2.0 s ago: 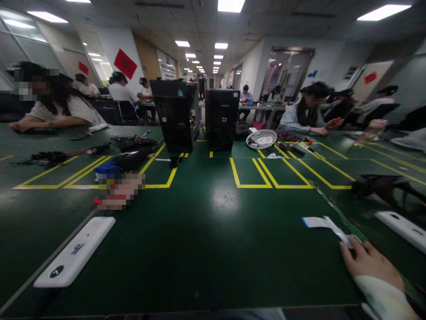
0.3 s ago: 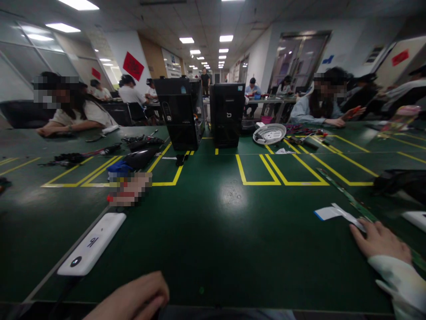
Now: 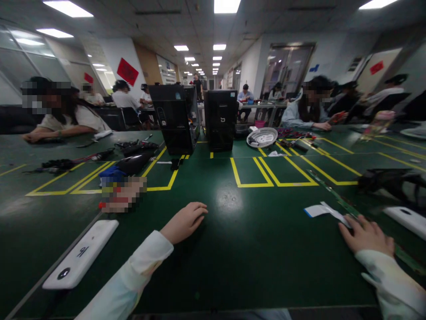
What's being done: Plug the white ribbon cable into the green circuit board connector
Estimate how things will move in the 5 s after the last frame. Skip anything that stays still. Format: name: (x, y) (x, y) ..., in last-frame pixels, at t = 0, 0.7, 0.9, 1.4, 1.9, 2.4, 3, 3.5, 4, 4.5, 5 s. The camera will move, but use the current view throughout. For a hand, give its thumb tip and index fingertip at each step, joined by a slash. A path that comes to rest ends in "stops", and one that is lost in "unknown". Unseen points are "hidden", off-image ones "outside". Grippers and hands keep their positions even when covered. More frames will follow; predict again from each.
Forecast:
white ribbon cable: (325, 209) (222, 245) (203, 250) (202, 249) (202, 249) (202, 251) (204, 274) (205, 275) (219, 270) (224, 251) (225, 251)
long green circuit board: (350, 210) (350, 210) (350, 210) (354, 215) (330, 217) (306, 219) (217, 211) (213, 210) (209, 210) stops
left hand: (202, 219)/(208, 215) (208, 217)/(214, 215) (207, 216)/(213, 214) (207, 218)/(214, 213) (208, 221)/(213, 213) (209, 227)/(217, 221) (219, 257)/(228, 243) (219, 250)/(224, 232) (239, 248)/(239, 230) stops
right hand: (342, 220)/(346, 217) (244, 242)/(233, 228) (225, 250)/(213, 234) (315, 198)/(326, 193) unknown

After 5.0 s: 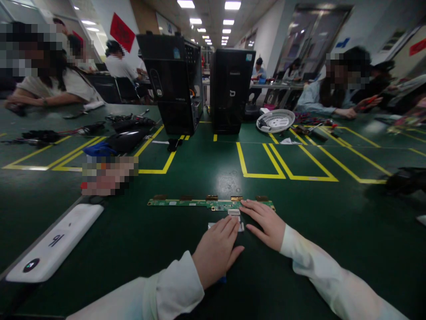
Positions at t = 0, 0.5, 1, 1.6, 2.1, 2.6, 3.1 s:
white ribbon cable: (225, 247) (224, 270) (221, 261) (220, 269) (223, 271) (219, 269) (218, 261)
left hand: (245, 249)/(241, 223) (242, 244)/(242, 221) (236, 238)/(242, 222) (241, 251)/(241, 222) (244, 248)/(241, 220) (241, 248)/(241, 220) (235, 235)/(237, 217)

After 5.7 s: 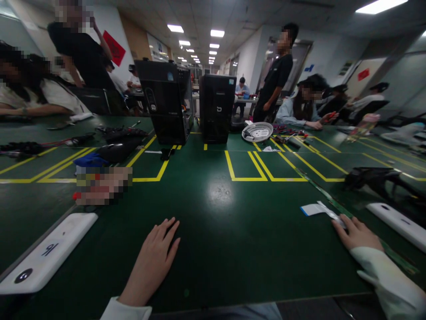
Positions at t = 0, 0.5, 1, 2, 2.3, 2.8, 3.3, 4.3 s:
white ribbon cable: hidden (320, 198) (319, 205) (178, 252) stops
long green circuit board: (343, 211) (343, 211) (343, 211) (343, 211) (343, 211) (337, 198) (326, 209) (210, 206)
left hand: (177, 239)/(179, 222) (177, 239)/(179, 221) (178, 240)/(179, 221) (166, 233)/(166, 221) (167, 234)/(165, 221) (168, 234)/(166, 221) (167, 235)/(166, 221) (162, 232)/(164, 227)

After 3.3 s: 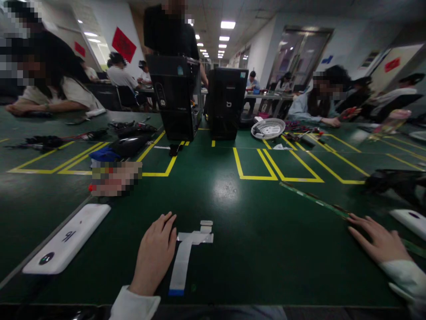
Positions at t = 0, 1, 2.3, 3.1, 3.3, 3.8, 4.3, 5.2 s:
white ribbon cable: (185, 248) (185, 248) (215, 232) stops
long green circuit board: (343, 212) (220, 204) (208, 208) (209, 207) (209, 207) hidden hidden (210, 207)
left hand: (175, 229)/(174, 216) (170, 226)/(172, 221) (238, 249)/(236, 227) (240, 246)/(237, 225) (240, 245)/(237, 225) (238, 245)/(236, 225) stops
right hand: (349, 228)/(345, 220) (224, 223)/(223, 208) (239, 228)/(234, 210) stops

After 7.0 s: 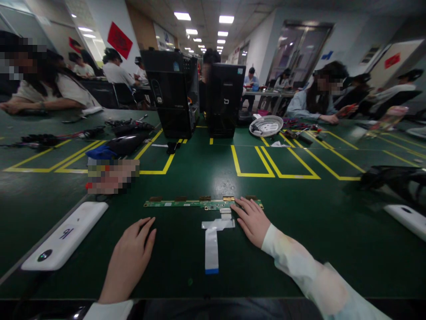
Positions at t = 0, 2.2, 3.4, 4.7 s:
white ribbon cable: (212, 235) hidden (195, 235) (181, 241)
long green circuit board: (203, 204) (359, 208) (359, 208) (352, 199)

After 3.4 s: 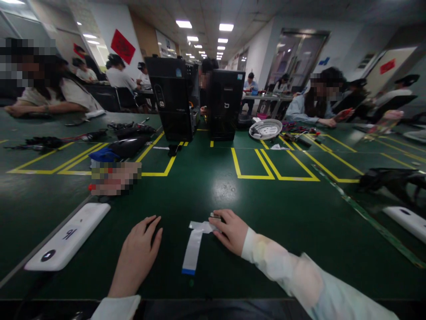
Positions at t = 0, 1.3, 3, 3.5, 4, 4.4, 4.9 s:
white ribbon cable: (196, 236) (183, 242) stops
long green circuit board: (359, 211) (351, 200) (315, 211) (264, 201) (216, 204) (208, 204) (208, 203)
left hand: (161, 230)/(159, 218) (161, 230)/(158, 218) (162, 230)/(160, 217) (162, 230)/(159, 218) (162, 230)/(160, 218) (161, 230)/(160, 217) (168, 231)/(171, 217)
right hand: (216, 233)/(209, 220) (334, 195)/(348, 196) (343, 227)/(339, 216) (287, 212)/(289, 200) (241, 215)/(244, 200) (231, 220)/(236, 201) (246, 221)/(238, 208)

